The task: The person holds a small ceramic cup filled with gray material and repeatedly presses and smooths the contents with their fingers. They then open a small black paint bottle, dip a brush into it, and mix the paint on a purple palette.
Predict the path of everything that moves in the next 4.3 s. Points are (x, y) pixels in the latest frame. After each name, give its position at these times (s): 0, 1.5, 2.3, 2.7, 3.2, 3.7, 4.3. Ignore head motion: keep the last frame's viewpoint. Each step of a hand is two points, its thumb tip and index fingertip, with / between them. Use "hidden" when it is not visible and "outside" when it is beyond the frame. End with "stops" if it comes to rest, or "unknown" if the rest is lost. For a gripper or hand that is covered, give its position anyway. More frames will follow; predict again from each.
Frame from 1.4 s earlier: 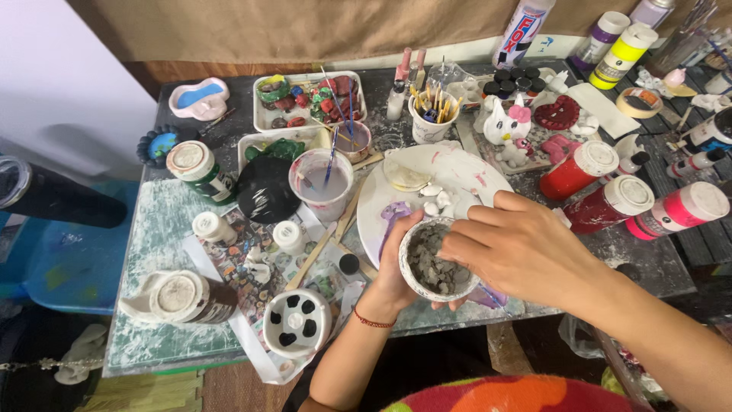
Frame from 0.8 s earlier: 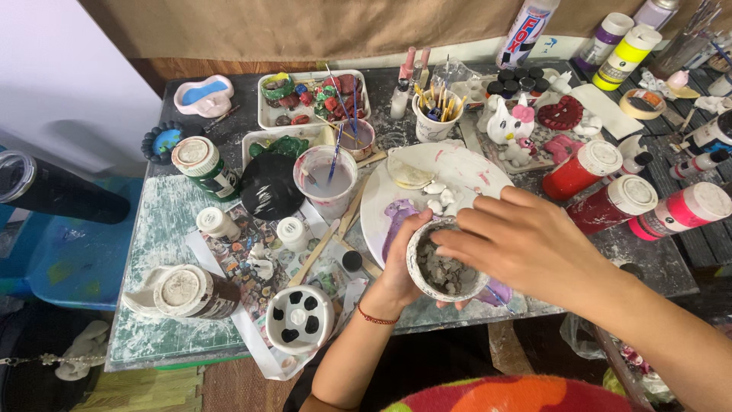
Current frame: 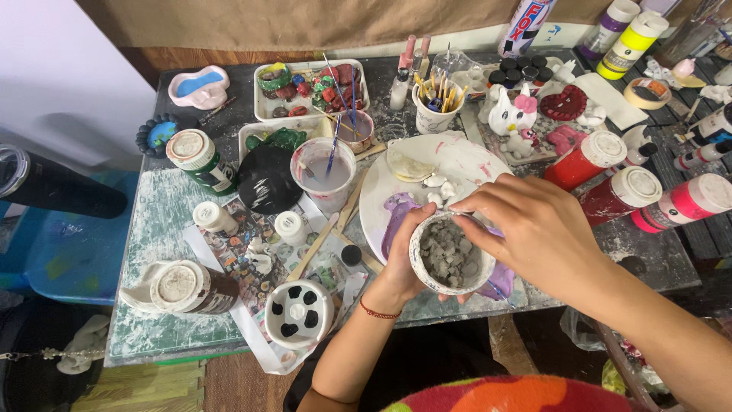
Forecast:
small white and blue ceramic cup with gray filling: (452, 253) (457, 246) (454, 246) (452, 241) (450, 245) (443, 235) (447, 230)
left hand: (428, 203)/(477, 239) (426, 204)/(476, 232) (428, 206)/(463, 215) (420, 204)/(455, 210) (423, 206)/(449, 216) (401, 208)/(428, 210) (406, 214)/(428, 202)
right hand: (461, 225)/(470, 210) (466, 222)/(462, 203) (457, 220)/(467, 203) (455, 219)/(456, 199) (455, 224)/(461, 203) (466, 216)/(446, 185) (470, 213)/(443, 175)

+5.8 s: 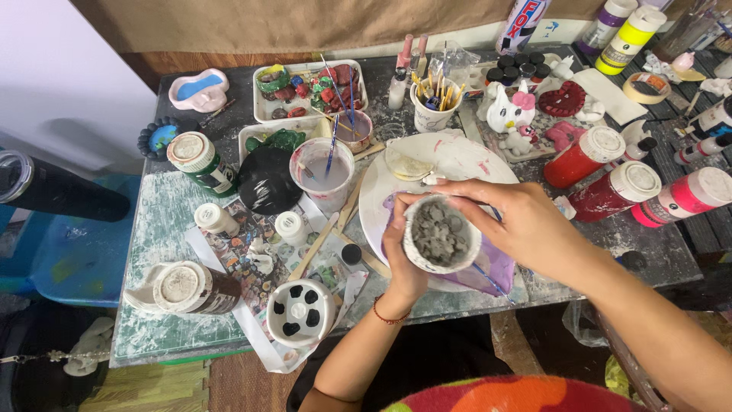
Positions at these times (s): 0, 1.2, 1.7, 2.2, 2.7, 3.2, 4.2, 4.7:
left hand: (396, 215)/(424, 208) (406, 229)/(409, 193) (412, 238)/(412, 198) (407, 241)/(417, 201) (398, 242)/(416, 202) (408, 242)/(420, 200) (403, 228)/(428, 201) (425, 246)/(414, 194)
right hand: (457, 210)/(444, 189) (467, 202)/(453, 170) (464, 198)/(471, 186) (452, 200)/(474, 195) (460, 207)/(459, 185) (460, 202)/(463, 189) (456, 203)/(451, 192) (471, 204)/(472, 183)

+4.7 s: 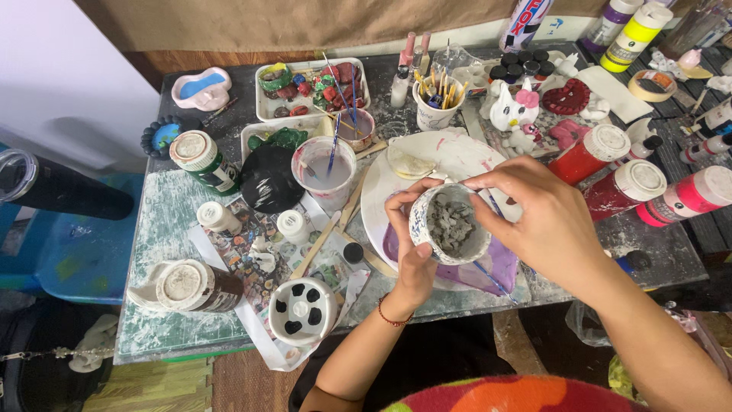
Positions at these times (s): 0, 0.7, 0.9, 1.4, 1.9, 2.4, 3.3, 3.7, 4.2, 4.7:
small white and blue ceramic cup with gray filling: (451, 224) (453, 223) (454, 224) (451, 225) (454, 226) (461, 224) (472, 221) (470, 222) (468, 226) (461, 228)
left hand: (428, 247)/(416, 195) (443, 251)/(419, 197) (444, 253)/(418, 200) (439, 255)/(413, 203) (447, 263)/(413, 206) (474, 268)/(430, 184) (503, 259)/(439, 215) (503, 255)/(438, 221) (501, 256)/(436, 225) (495, 260)/(423, 225)
right hand: (474, 204)/(475, 183) (471, 208)/(464, 180) (457, 200)/(457, 176) (451, 198)/(455, 179) (461, 203)/(453, 180) (462, 201)/(471, 184) (507, 203)/(500, 178) (500, 201)/(495, 180) (486, 194)/(494, 182) (485, 202)/(476, 178)

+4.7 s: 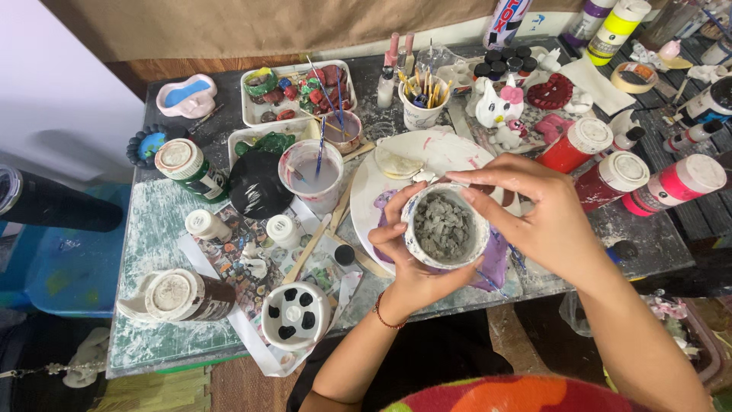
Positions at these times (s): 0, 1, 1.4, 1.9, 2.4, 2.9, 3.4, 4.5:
small white and blue ceramic cup with gray filling: (445, 227) (454, 227) (456, 230) (458, 230) (458, 234) (443, 228) (445, 234) (493, 246)
left hand: (480, 257)/(407, 224) (484, 263)/(419, 220) (486, 265)/(421, 217) (487, 265)/(422, 218) (484, 273)/(422, 214) (444, 267)/(419, 185) (406, 250)/(448, 188) (482, 271)/(486, 207)
right hand: (467, 200)/(458, 177) (469, 193)/(475, 182) (471, 198)/(470, 181) (474, 199)/(476, 183) (478, 196)/(478, 181) (496, 199)/(492, 188) (540, 224)/(529, 241) (581, 262)/(580, 248)

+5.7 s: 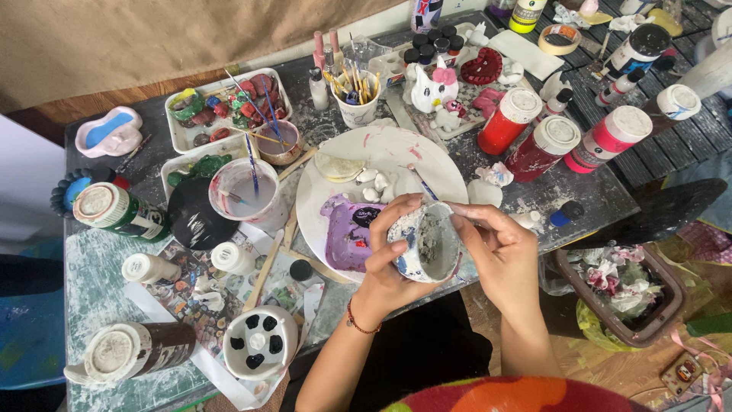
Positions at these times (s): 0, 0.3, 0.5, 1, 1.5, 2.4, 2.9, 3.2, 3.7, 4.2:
left hand: (459, 262)/(404, 243) (459, 271)/(395, 247) (457, 274)/(388, 251) (458, 284)/(394, 243) (462, 280)/(402, 226) (463, 285)/(401, 226) (463, 291)/(403, 228) (457, 295)/(395, 219) (453, 301)/(393, 221) (452, 296)/(392, 214)
right hand: (459, 224)/(455, 208) (454, 222)/(453, 209) (448, 222)/(452, 214) (445, 214)/(458, 214) (444, 213)/(451, 199) (452, 213)/(453, 202) (441, 214)/(464, 209) (445, 220)/(457, 207) stops

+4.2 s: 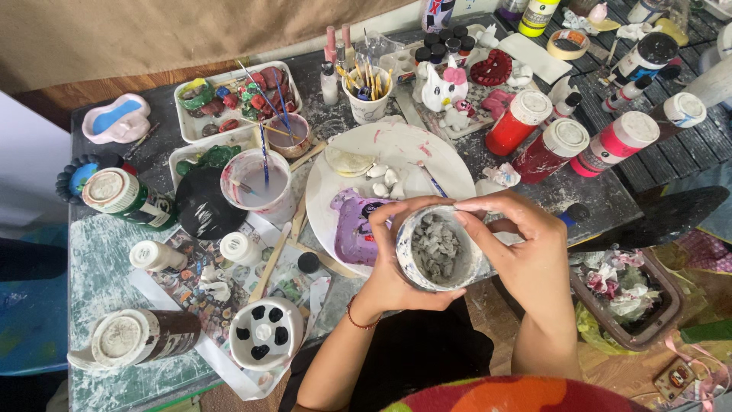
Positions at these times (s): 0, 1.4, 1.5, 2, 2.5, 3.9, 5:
left hand: (463, 292)/(406, 209) (464, 292)/(408, 207) (463, 293)/(408, 205) (470, 283)/(405, 209) (469, 281)/(406, 216) (466, 287)/(405, 210) (468, 273)/(407, 219)

